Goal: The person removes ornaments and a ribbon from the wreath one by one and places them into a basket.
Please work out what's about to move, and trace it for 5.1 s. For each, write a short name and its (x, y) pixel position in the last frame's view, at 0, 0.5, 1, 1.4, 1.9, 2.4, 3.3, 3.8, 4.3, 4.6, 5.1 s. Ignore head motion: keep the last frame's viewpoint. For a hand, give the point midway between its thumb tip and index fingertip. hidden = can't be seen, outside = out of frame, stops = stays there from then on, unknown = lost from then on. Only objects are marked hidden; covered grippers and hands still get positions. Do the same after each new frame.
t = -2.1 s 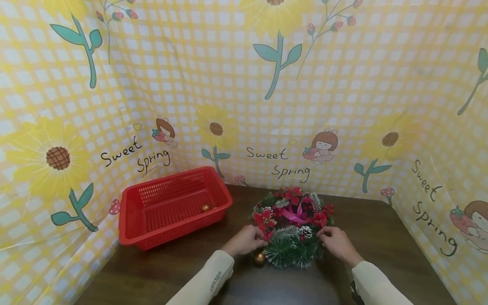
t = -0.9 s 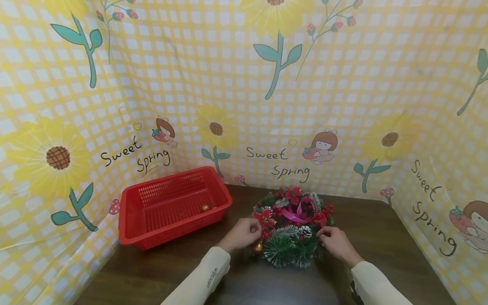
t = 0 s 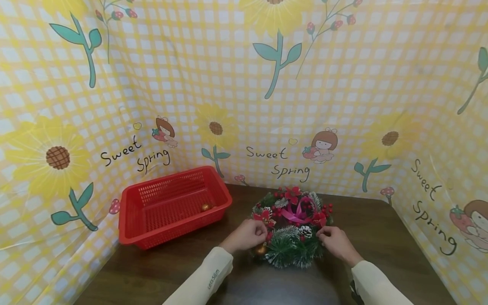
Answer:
gold ball ornament: (261, 249) (264, 251) (268, 252) (267, 255) (264, 254) (264, 253) (259, 257) (260, 256) (260, 252) (260, 260) (262, 262)

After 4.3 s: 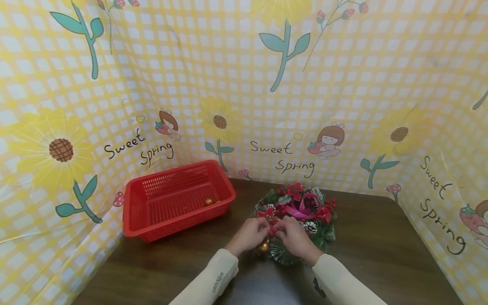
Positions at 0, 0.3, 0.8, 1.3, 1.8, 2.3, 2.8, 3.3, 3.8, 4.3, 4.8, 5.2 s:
gold ball ornament: (264, 247) (263, 255) (265, 258) (265, 258) (264, 252) (265, 248) (264, 246) (252, 220) (222, 195) (203, 200) hidden hidden
left hand: (262, 229) (261, 234) (263, 235) (262, 234) (265, 234) (267, 235) (264, 230) (246, 205) (215, 182) (196, 185) (202, 186) (252, 193)
right hand: (265, 231) (267, 235) (268, 235) (265, 235) (266, 233) (264, 234) (264, 229) (286, 222) (292, 224) (295, 225) (300, 225) (302, 229)

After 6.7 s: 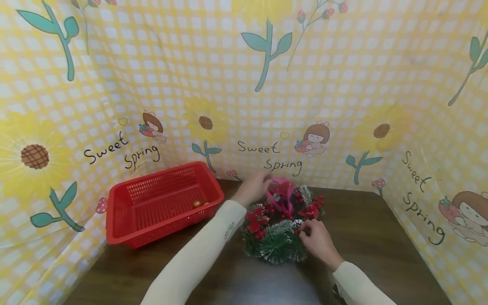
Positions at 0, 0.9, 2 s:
pink ribbon: (280, 195) (203, 134) (180, 173)
left hand: (265, 180) (182, 93) (160, 142)

